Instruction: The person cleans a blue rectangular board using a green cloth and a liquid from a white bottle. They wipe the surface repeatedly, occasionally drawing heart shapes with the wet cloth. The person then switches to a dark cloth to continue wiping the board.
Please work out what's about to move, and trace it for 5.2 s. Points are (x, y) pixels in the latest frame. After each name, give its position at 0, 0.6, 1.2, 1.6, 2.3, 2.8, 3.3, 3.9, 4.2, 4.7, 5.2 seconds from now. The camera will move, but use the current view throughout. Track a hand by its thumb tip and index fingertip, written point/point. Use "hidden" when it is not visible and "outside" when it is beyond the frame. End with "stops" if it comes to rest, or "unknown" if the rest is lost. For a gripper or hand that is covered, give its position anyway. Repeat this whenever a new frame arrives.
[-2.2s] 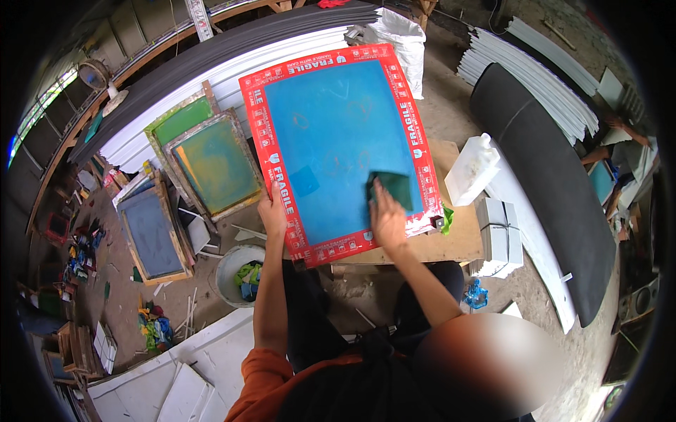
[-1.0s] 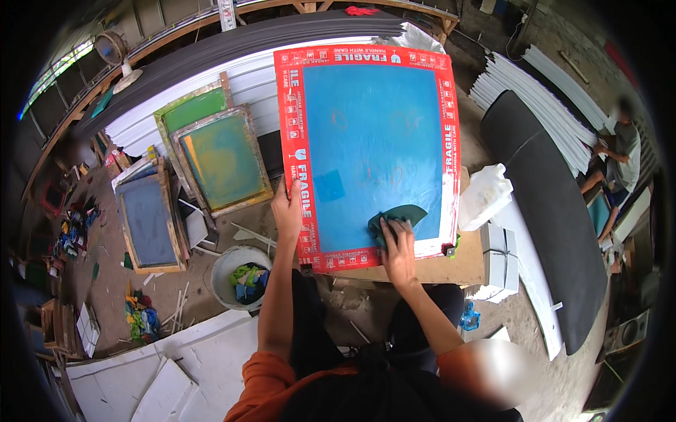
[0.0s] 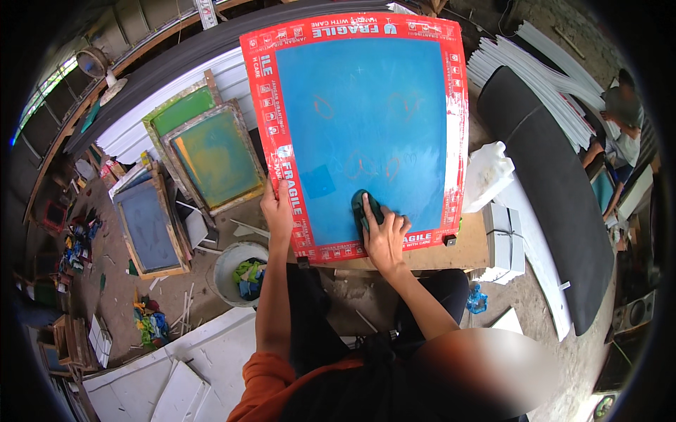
blue screen board with red tape border: (362, 139) (361, 137) (360, 138) (360, 138) (364, 136) (368, 136) (370, 132) (366, 135) (360, 148) (337, 170) (336, 159)
dark green scouring cloth: (365, 213) (371, 202) (369, 205) (372, 193) (366, 225) (353, 189) (338, 188) (344, 181) (378, 203) (474, 223) (475, 227)
left hand: (281, 181)/(277, 169) (279, 183)/(278, 174) (280, 181)/(279, 172) (277, 181)/(278, 172) (273, 184)/(279, 176) (277, 182)/(281, 172) (278, 183)/(281, 171) (278, 181)/(279, 169) (288, 181)/(283, 173) (272, 201)/(273, 201) (268, 187)/(269, 188)
right hand: (366, 225)/(364, 198) (370, 213)/(371, 186) (371, 212)/(372, 183) (372, 205)/(371, 176) (356, 241)/(359, 214) (348, 202)/(344, 177) (355, 197)/(338, 173) (355, 191)/(342, 162) (382, 212)/(380, 186) (476, 218)/(485, 218) (444, 231)/(454, 223)

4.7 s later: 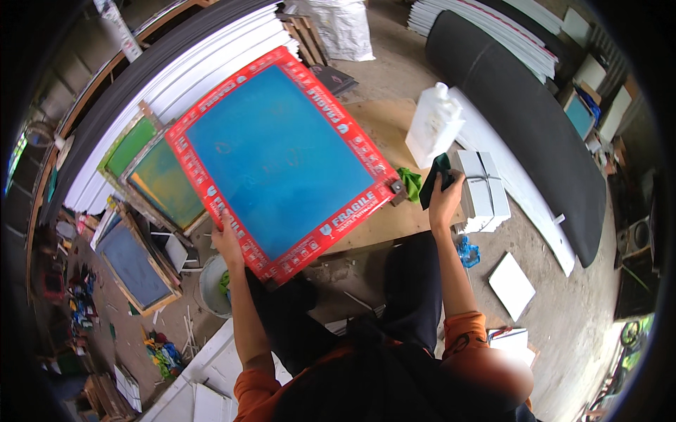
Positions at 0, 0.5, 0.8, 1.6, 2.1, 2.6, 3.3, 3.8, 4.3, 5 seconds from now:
blue screen board with red tape border: (279, 160) (274, 150) (281, 136) (290, 115) (287, 115) (288, 115) (286, 116) (289, 115) (289, 120) (294, 109)
light green rag: (409, 184) (409, 184) (428, 172) (341, 124) (334, 133) (340, 131) (348, 131) (330, 133) (329, 197) (315, 176)
left hand: (223, 211)/(226, 210) (213, 200)/(217, 199) (215, 192)/(217, 189) (220, 185)/(219, 179) (219, 187)/(219, 182) (219, 186)/(219, 181) (218, 189)/(218, 183) (207, 192)/(213, 182) (213, 188)/(219, 177) (226, 181)/(215, 171)
right hand: (438, 173)/(448, 171) (408, 194)/(417, 183) (429, 164)/(437, 158) (347, 125)/(345, 117) (338, 138)/(336, 130) (345, 133)/(346, 126) (352, 135)/(353, 127) (335, 136)/(334, 126) (319, 160)/(313, 150) (307, 129)/(310, 124)

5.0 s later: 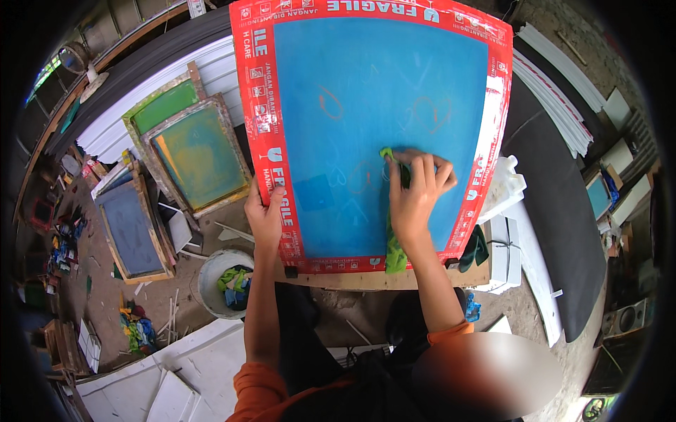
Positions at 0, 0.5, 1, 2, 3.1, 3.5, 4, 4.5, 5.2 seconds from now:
light green rag: (392, 216) (395, 229) (385, 227) (358, 246) (350, 242) (345, 241) (340, 240) (345, 237) (346, 242)
right hand: (393, 162)/(400, 159) (396, 177)/(403, 173) (386, 176)/(393, 175) (340, 189)/(342, 187) (355, 191)/(362, 189) (348, 191)/(354, 189) (342, 185)/(347, 184) (348, 180)/(354, 178) (352, 191)/(358, 190)

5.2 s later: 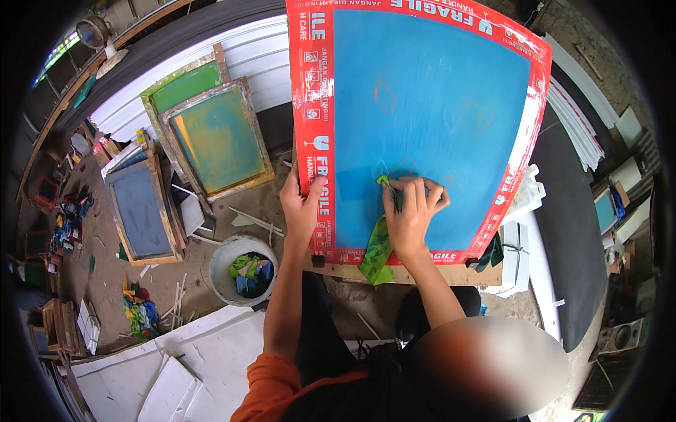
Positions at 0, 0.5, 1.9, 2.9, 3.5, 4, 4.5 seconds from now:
blue screen board with red tape border: (423, 133) (426, 133) (405, 131) (408, 133) (405, 132) (392, 129) (389, 134)
light green rag: (379, 234) (378, 232) (459, 196) (463, 155) (470, 195) (456, 228) (443, 234)
left hand: (320, 177)/(309, 157) (320, 179)/(306, 156) (302, 179)/(299, 165) (306, 180)/(303, 167) (307, 177)/(303, 164) (301, 166)/(302, 160) (302, 163)/(304, 158)
right hand: (388, 185)/(395, 183) (383, 175)/(390, 171) (492, 139)/(500, 134) (429, 73)/(438, 64) (506, 129)/(516, 125) (479, 172)/(487, 166) (449, 189)/(455, 182)

